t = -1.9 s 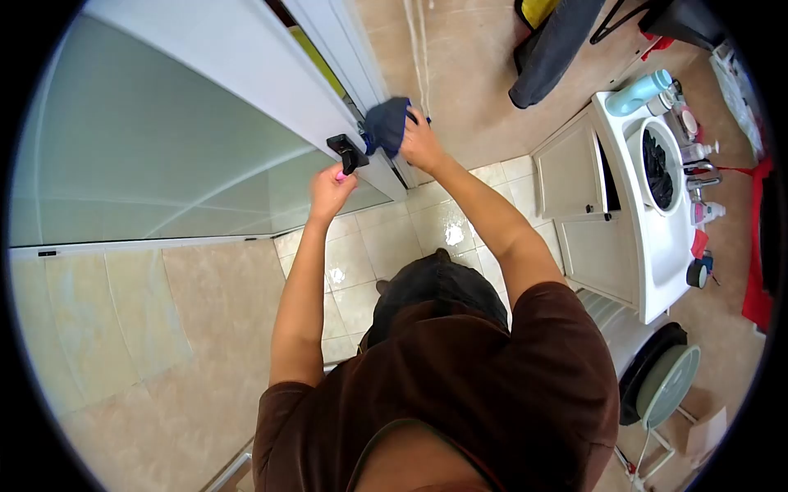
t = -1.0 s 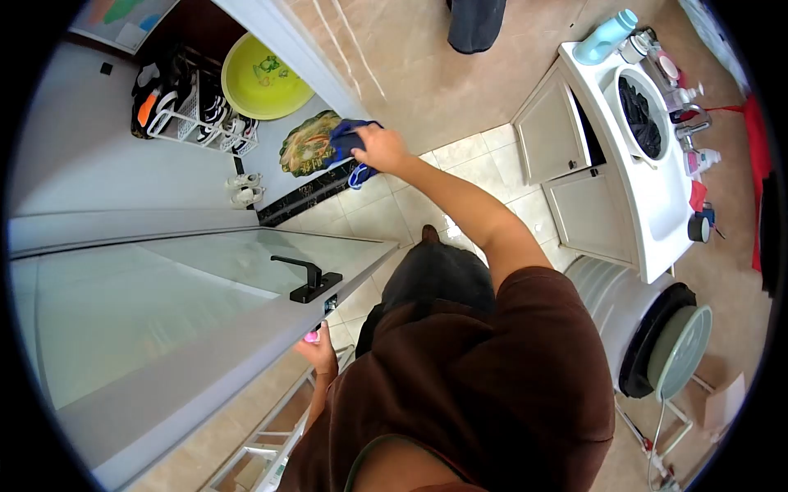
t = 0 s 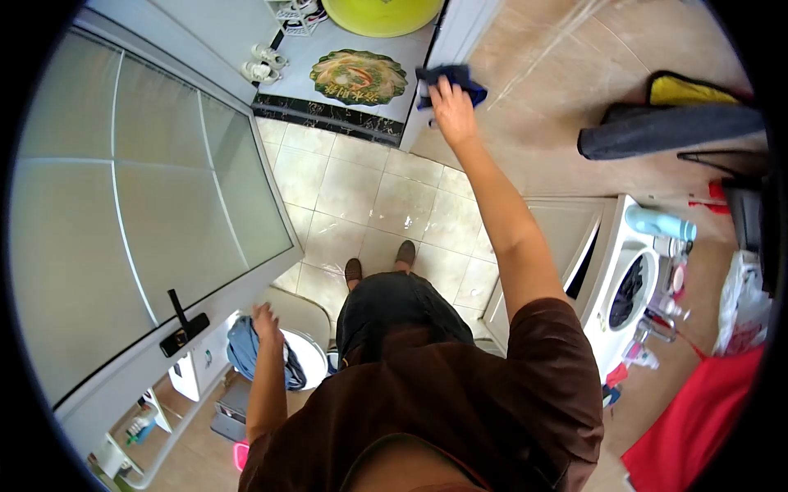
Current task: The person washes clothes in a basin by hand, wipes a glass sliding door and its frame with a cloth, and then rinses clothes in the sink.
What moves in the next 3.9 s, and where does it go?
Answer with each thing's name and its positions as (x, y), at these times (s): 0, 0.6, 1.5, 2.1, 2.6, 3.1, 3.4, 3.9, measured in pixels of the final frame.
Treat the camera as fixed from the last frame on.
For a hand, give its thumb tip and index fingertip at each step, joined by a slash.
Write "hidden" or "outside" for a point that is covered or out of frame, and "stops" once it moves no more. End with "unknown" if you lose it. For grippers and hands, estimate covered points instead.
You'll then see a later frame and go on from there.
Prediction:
navy cleaning cloth with blue trim: (451, 86) (386, 120) (403, 113) (406, 106) (421, 51) outside outside hidden
left hand: (266, 301)/(257, 298) (379, 114)/(390, 113) (397, 104)/(404, 107) (406, 103)/(411, 99) (407, 40)/(418, 29) (366, 4)/outside outside unknown
right hand: (435, 105)/(431, 87) (439, 132)/(434, 120) (417, 201)/(412, 205) (414, 208)/(409, 212) (438, 138)/(430, 134) outside outside unknown

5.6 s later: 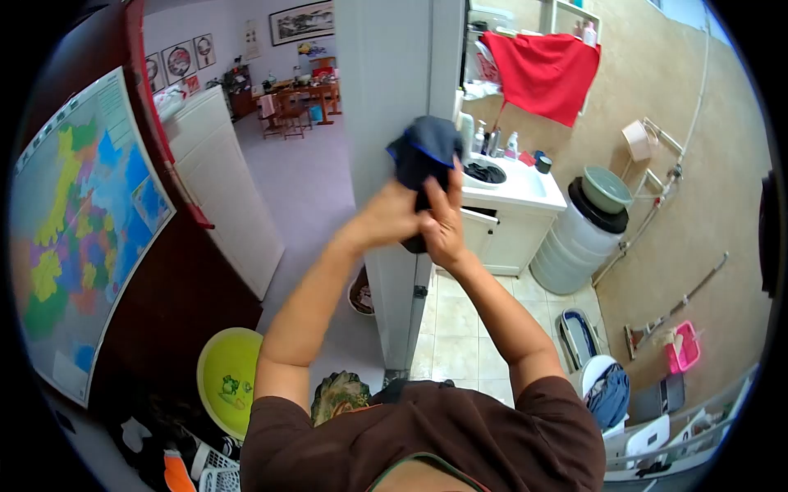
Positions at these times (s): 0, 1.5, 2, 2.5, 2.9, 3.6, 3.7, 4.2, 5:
navy cleaning cloth with blue trim: (426, 160) hidden (433, 58) (443, 280) (516, 281) (563, 214) (565, 206) (554, 192) (552, 190)

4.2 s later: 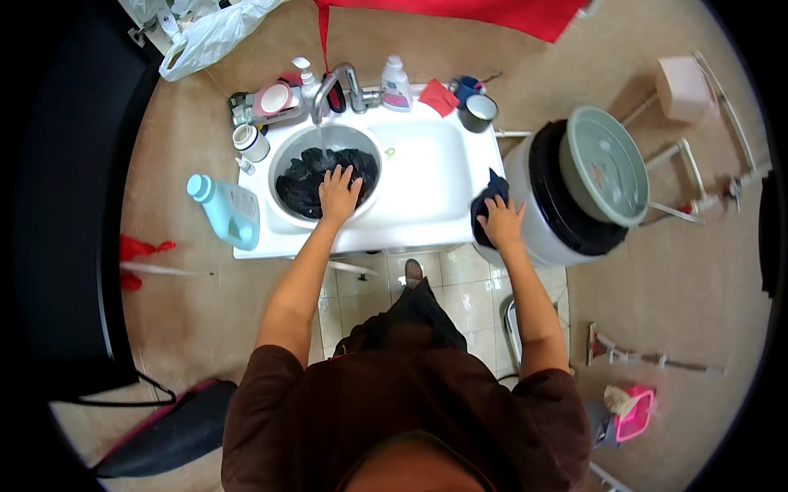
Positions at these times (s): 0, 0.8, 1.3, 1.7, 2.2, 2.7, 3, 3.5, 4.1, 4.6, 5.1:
wet black garment: (323, 180) (324, 185) (325, 183) (327, 182) (321, 160) (317, 175) (319, 178) (331, 176) (329, 172) (322, 180) (325, 180)
left hand: (360, 183)/(350, 167) (344, 185)/(334, 174) (316, 187)/(304, 157) (311, 174)/(301, 173) (337, 147)/(327, 154) (297, 180)/(287, 164) (325, 188)/(314, 155) (325, 165)/(320, 158) (314, 174)/(314, 163) (330, 199)/(309, 182) (320, 192)/(313, 181)
right hand: (483, 210)/(490, 196) (364, 110)/(378, 91) (335, 179)/(332, 162) (342, 162)/(340, 150) (342, 142)/(324, 150) (334, 164)/(341, 157) (337, 178)/(341, 161) (349, 145)/(344, 149) (332, 142)/(331, 142) (334, 180)/(333, 161) (335, 151)/(341, 149)

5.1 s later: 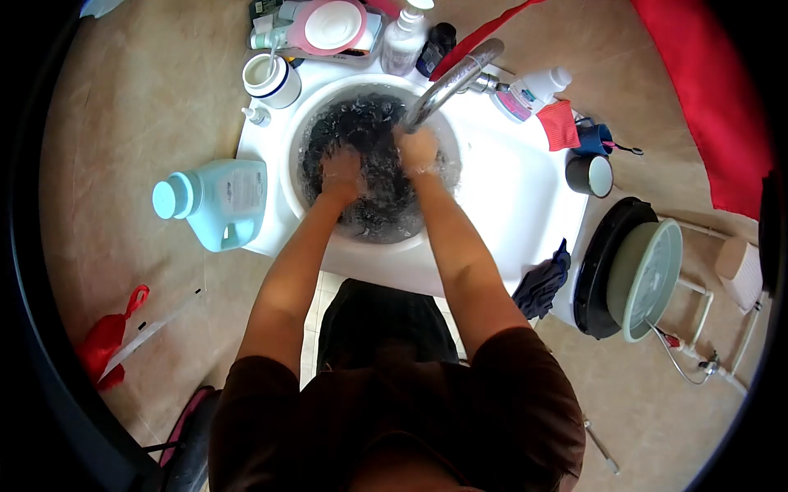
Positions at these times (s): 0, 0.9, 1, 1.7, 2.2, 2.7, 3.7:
wet black garment: (369, 157) (378, 158) (377, 159) (375, 155) (383, 167) (363, 178) (371, 145)
left hand: (359, 180)/(353, 158) (358, 206)/(353, 150) (357, 202)/(355, 150) (341, 136)/(341, 141) (414, 171)/(413, 166) (317, 138)/(305, 132) (351, 134)/(345, 109)
right hand: (400, 129)/(407, 126) (385, 208)/(401, 165) (389, 201)/(400, 161) (391, 164)/(396, 149) (446, 146)/(410, 147) (409, 187)/(416, 175) (374, 141)/(386, 124)

